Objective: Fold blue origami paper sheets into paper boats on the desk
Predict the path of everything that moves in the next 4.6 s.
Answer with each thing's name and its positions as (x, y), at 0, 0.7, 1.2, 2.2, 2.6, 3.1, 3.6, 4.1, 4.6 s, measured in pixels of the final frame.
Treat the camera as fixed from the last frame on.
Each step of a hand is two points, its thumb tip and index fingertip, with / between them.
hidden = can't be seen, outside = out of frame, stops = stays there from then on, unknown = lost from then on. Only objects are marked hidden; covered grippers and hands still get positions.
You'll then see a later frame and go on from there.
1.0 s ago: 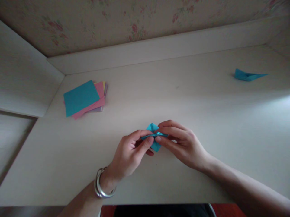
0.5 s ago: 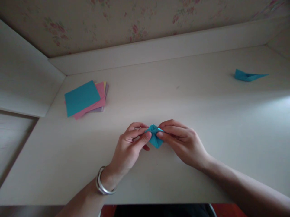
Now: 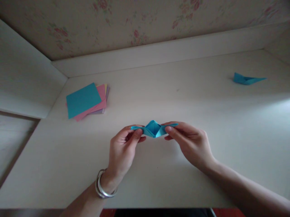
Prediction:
blue paper boat: (154, 129) (153, 126) (154, 129) (155, 129) (154, 130) (153, 128) (159, 131) (160, 130) (158, 132)
left hand: (142, 130)/(143, 129) (136, 126)/(134, 126) (140, 133)/(138, 122) (140, 132)/(144, 130) (137, 130)/(140, 130) (135, 130)/(137, 126) (152, 138)/(146, 127) (145, 135)/(148, 129) (140, 136)/(146, 129)
right hand: (165, 128)/(161, 127) (171, 126)/(169, 125) (168, 129)/(165, 123) (171, 127)/(169, 128) (170, 128)/(168, 129) (170, 125)/(169, 126) (158, 135)/(160, 136) (162, 138)/(161, 131) (179, 133)/(174, 123)

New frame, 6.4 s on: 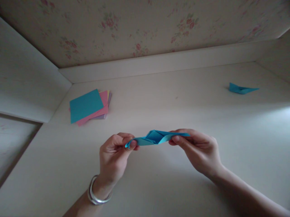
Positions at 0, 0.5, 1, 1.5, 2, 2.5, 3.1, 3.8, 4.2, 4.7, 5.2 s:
blue paper boat: (155, 137) (154, 133) (154, 134) (154, 133) (155, 132) (154, 131) (153, 133) (155, 134) stops
left hand: (135, 143)/(131, 145) (136, 134)/(134, 128) (141, 137)/(145, 137) (139, 133)/(143, 134) (142, 134)/(144, 134) (141, 136)/(140, 126) (141, 131)/(140, 121) (142, 133)/(142, 130) (141, 130)/(141, 128) stops
right hand: (172, 137)/(169, 137) (170, 136)/(167, 134) (167, 137)/(164, 132) (167, 138)/(165, 130) (167, 135)/(163, 127) (166, 134)/(162, 127) (168, 131)/(164, 130) (168, 132)/(163, 125) (168, 128)/(164, 125) (170, 127)/(166, 124) (173, 126)/(170, 124)

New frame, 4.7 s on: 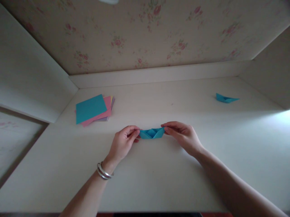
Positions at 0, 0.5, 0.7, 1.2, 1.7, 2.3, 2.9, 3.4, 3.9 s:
blue paper boat: (152, 133) (153, 134) (153, 134) (151, 135) (152, 134) (154, 139) (146, 171) (145, 142) (153, 129)
left hand: (141, 130)/(140, 130) (140, 130)/(139, 129) (140, 130)/(138, 132) (139, 131)/(136, 130) (140, 130)/(137, 129) (139, 129)/(138, 132) (146, 140)/(145, 142) (140, 128)/(142, 128) (141, 129)/(139, 125)
right hand: (165, 128)/(162, 126) (167, 126)/(165, 125) (167, 126)/(165, 125) (166, 127)/(164, 125) (167, 127)/(165, 125) (165, 135)/(158, 131) (153, 147)/(145, 135) (159, 133)/(158, 129) (165, 126)/(164, 118)

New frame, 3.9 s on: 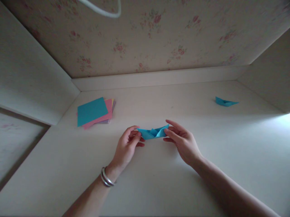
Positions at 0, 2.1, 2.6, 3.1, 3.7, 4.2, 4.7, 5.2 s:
blue paper boat: (153, 133) hidden hidden (227, 101) stops
left hand: (142, 132)/(139, 128) (144, 135)/(145, 133) (144, 136)/(145, 134) (144, 136)/(145, 135) (94, 118)/(93, 114) (87, 119)/(92, 117) (96, 123)/(100, 118) (88, 124)/(93, 123)

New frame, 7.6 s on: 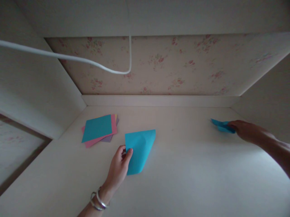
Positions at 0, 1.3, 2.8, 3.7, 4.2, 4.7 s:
blue paper sheet: (139, 150) (142, 154) (156, 157) (153, 158) (155, 163) (155, 165)
left hand: (133, 149)/(131, 153) (135, 149)/(135, 150) (143, 168)/(145, 160) (145, 160)/(141, 151) (147, 163)/(150, 154) (146, 163)/(149, 156)

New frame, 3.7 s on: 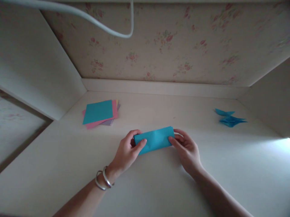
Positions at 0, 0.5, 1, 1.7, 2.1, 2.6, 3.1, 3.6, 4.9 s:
blue paper sheet: (154, 140) (156, 144) (156, 146) (155, 151) (157, 149) (157, 149) (158, 150) (158, 150) (155, 142)
left hand: (146, 141)/(142, 133) (148, 144)/(151, 137) (147, 144)/(150, 138) (149, 147)/(153, 139) (149, 146)/(153, 137) (149, 146)/(153, 137) (149, 146)/(151, 137) (149, 146)/(151, 139) (145, 141)/(145, 134)
right hand: (170, 137)/(172, 131) (171, 136)/(171, 134) (171, 137)/(171, 136) (168, 139)/(168, 138) (167, 138)/(158, 146) (165, 140)/(157, 151) (161, 145)/(161, 159) (162, 145)/(158, 155) (156, 162)/(154, 174)

